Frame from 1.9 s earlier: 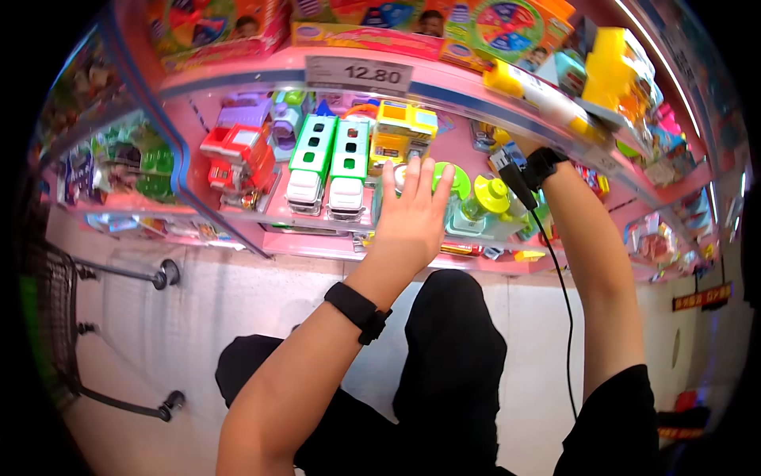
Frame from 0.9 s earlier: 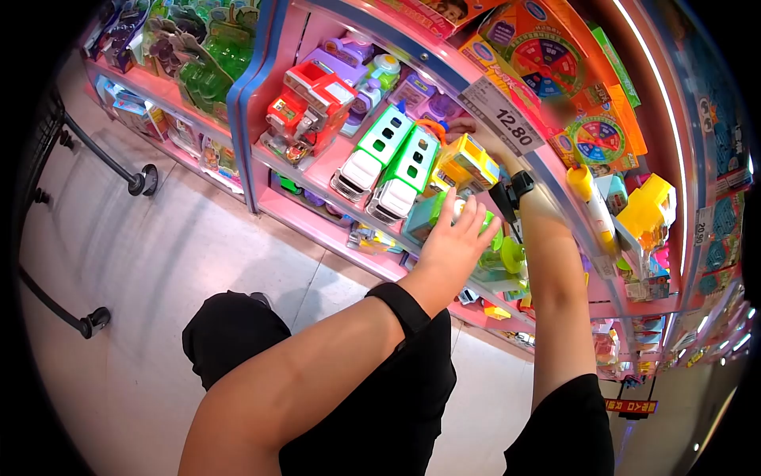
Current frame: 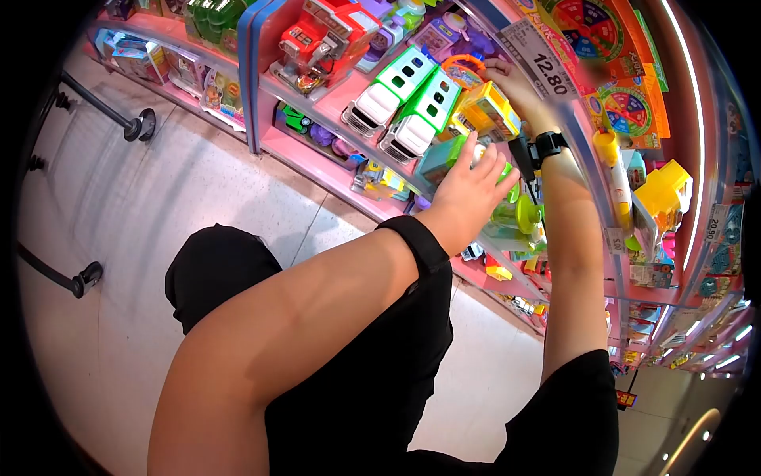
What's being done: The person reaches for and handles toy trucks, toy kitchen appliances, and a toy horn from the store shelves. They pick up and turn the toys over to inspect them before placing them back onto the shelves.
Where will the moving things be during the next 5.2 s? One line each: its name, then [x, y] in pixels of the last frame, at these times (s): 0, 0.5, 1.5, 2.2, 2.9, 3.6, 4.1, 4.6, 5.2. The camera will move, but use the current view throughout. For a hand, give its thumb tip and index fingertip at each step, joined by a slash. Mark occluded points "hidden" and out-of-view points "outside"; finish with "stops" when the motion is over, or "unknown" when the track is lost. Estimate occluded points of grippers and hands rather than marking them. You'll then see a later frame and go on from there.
orange toy horn with blue bell: [464, 70] [500, 81] [538, 131] [573, 279] [499, 341] [460, 315] [448, 307] [457, 334] [512, 382]
left hand: [480, 196]/[513, 169] [509, 238]/[553, 221] [517, 234]/[541, 223] [509, 238]/[542, 227] [492, 298]/[507, 298] [447, 272]/[455, 263] [438, 286]/[446, 280] [437, 326]/[438, 321] [444, 375]/[436, 363]
right hand: [480, 72]/[480, 67] [551, 88]/[544, 81] [587, 134]/[571, 117] [575, 287]/[564, 279] [505, 351]/[496, 344] [461, 326]/[453, 321] [451, 318]/[445, 312] [463, 344]/[454, 339] [516, 391]/[506, 387]

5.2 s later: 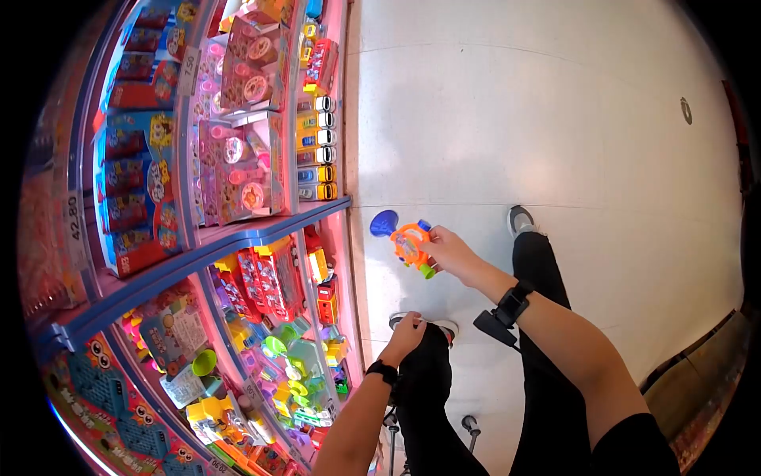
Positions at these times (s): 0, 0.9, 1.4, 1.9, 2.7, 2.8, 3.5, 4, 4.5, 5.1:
orange toy horn with blue bell: [410, 245] [466, 90] [364, 55] [321, 54] [288, 79] [283, 91] hidden hidden hidden hidden
red toy truck with yellow tail: [320, 67] [320, 67] [320, 67] [320, 67] [320, 67] [320, 67] [320, 63] [318, 55] [346, 78] [363, 87]
yellow toy construction truck: hidden [305, 42] [305, 42] [305, 42] [305, 42] [305, 42] [305, 42] [305, 42] [305, 42] [306, 58]
left hand: [424, 323]/[419, 316] [449, 141]/[430, 132] [370, 126]/[353, 119] [327, 76]/[304, 72] [325, 91]/[306, 85] [325, 85]/[304, 83] [326, 85]/[311, 84] [326, 63]/[307, 69] [343, 88]/[331, 97] [359, 94]/[346, 103]
right hand: [419, 245]/[421, 244] [476, 84]/[477, 95] [371, 48]/[374, 56] [326, 47]/[328, 52] [289, 69]/[291, 74] [277, 74]/[279, 77] [291, 81]/[288, 86] [340, 20]/[334, 21] [312, 37]/[302, 28] [307, 51]/[294, 49]

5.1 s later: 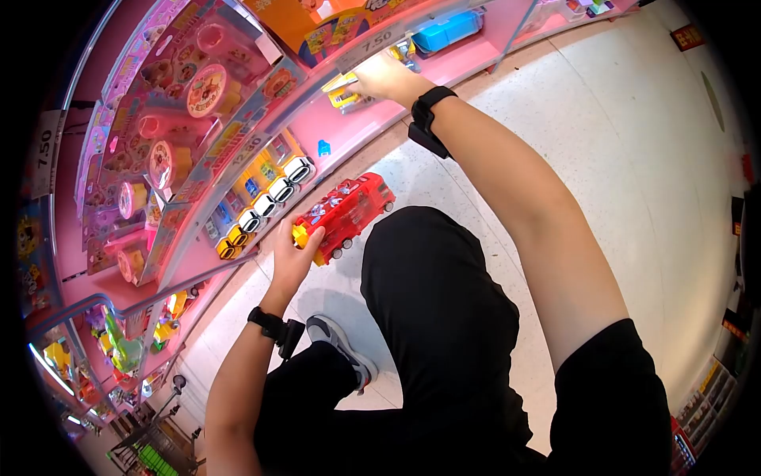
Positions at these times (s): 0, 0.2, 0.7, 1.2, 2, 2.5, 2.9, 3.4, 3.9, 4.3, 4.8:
red toy truck with yellow tail: [345, 215] [348, 219] [351, 215] [358, 200] [307, 208] [258, 243] [219, 278] [201, 355] [197, 333] [159, 359] [138, 327]
yellow toy construction truck: [347, 93] [325, 117] [315, 130] [315, 130] [315, 130] [315, 130] [315, 130] [315, 130] [315, 130] [315, 130] hidden
yellow toy construction truck: [402, 54] [402, 54] [388, 64] [384, 69] [333, 116] [327, 121] stops
left hand: [322, 230]/[306, 216] [326, 232]/[308, 219] [323, 228]/[307, 216] [328, 214]/[315, 202] [272, 215]/[284, 218] [208, 257]/[231, 260] [173, 302]/[187, 300] [167, 384]/[184, 377] [157, 356]/[168, 345] [134, 370]/[149, 359] [135, 353]/[140, 345]
right hand: [351, 90]/[345, 70] [339, 119]/[321, 96] [390, 71]/[386, 47] [381, 53]/[381, 40] [338, 124]/[330, 106] [265, 213]/[282, 200] [227, 239]/[235, 246] [214, 315]/[225, 323] [216, 324]/[225, 315] [165, 377]/[155, 342] [118, 350]/[112, 325]

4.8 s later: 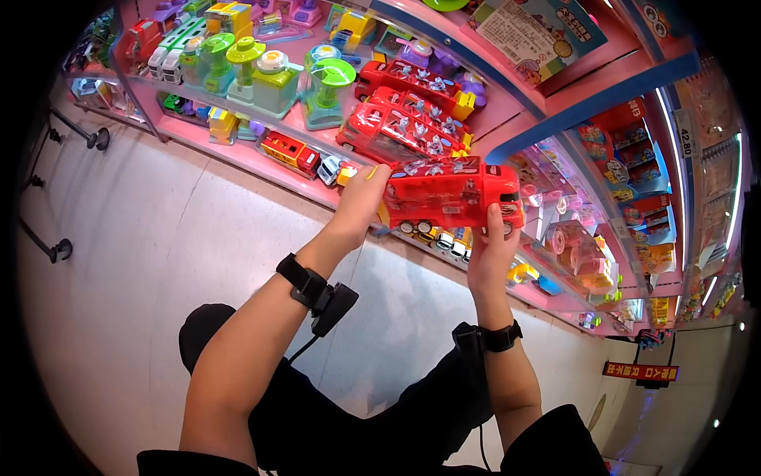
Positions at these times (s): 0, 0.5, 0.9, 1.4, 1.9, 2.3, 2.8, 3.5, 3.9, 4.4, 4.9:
red toy truck with yellow tail: [449, 194] [464, 200] [456, 247] [418, 188] [419, 175] [423, 169] [429, 162] [358, 117] [349, 112] stops
left hand: [388, 164]/[398, 175] [409, 176]/[413, 187] [474, 247]/[457, 211] [448, 212]/[441, 196] [434, 227]/[427, 184] [447, 220]/[431, 176] [450, 237]/[433, 188] [410, 225]/[405, 214] [407, 210]/[399, 206] [397, 207]/[397, 202] [384, 203]/[383, 201]
right hand: [497, 205]/[506, 195] [522, 190]/[502, 168] [469, 204]/[464, 183] [423, 249]/[447, 187] [429, 237]/[452, 183] [431, 230]/[453, 180] [447, 219]/[460, 163] [409, 168]/[409, 114] [405, 164]/[404, 108] [392, 158]/[396, 106] [389, 166]/[397, 115]

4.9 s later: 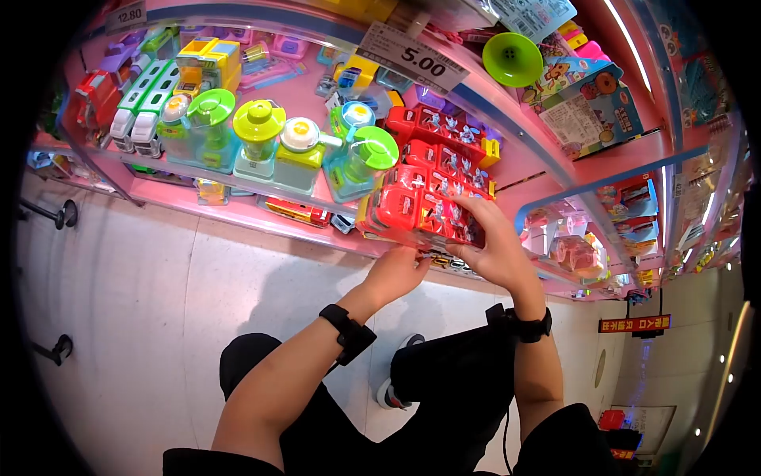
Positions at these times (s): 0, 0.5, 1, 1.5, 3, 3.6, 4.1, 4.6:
red toy truck with yellow tail: [423, 212] [475, 196] [452, 146] [450, 142] [468, 147] stops
toy juicer with green and blue lids: [359, 155] [359, 155] [359, 155] [359, 155] [355, 153] [361, 112] [308, 82] [272, 91]
left hand: [427, 262]/[422, 257] [448, 253]/[441, 239] [442, 249]/[437, 237] [432, 247]/[431, 235] [431, 244]/[431, 230] [426, 240]/[425, 227] [423, 250]/[420, 238] [418, 269]/[416, 255]
right hand: [452, 248]/[457, 198] [496, 242]/[518, 189] [480, 184]/[492, 139] [474, 174]/[487, 133] [362, 166]/[371, 123] [374, 147]/[374, 100] [328, 113]/[318, 74] [279, 92]/[286, 82]

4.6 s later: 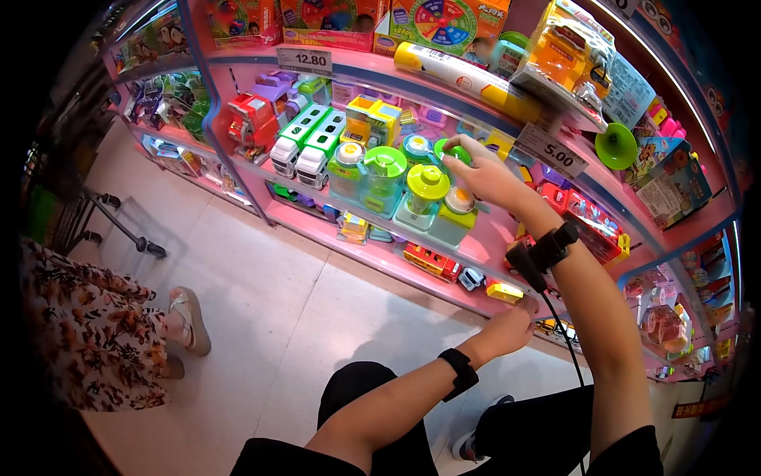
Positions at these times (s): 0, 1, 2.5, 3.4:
left hand: [532, 325]/[532, 313] [495, 347]/[500, 340] [521, 409]/[511, 398] [452, 458]/[441, 447]
right hand: [445, 162]/[447, 152] [375, 182]/[386, 133] [419, 197]/[431, 155] [452, 353]/[450, 327]

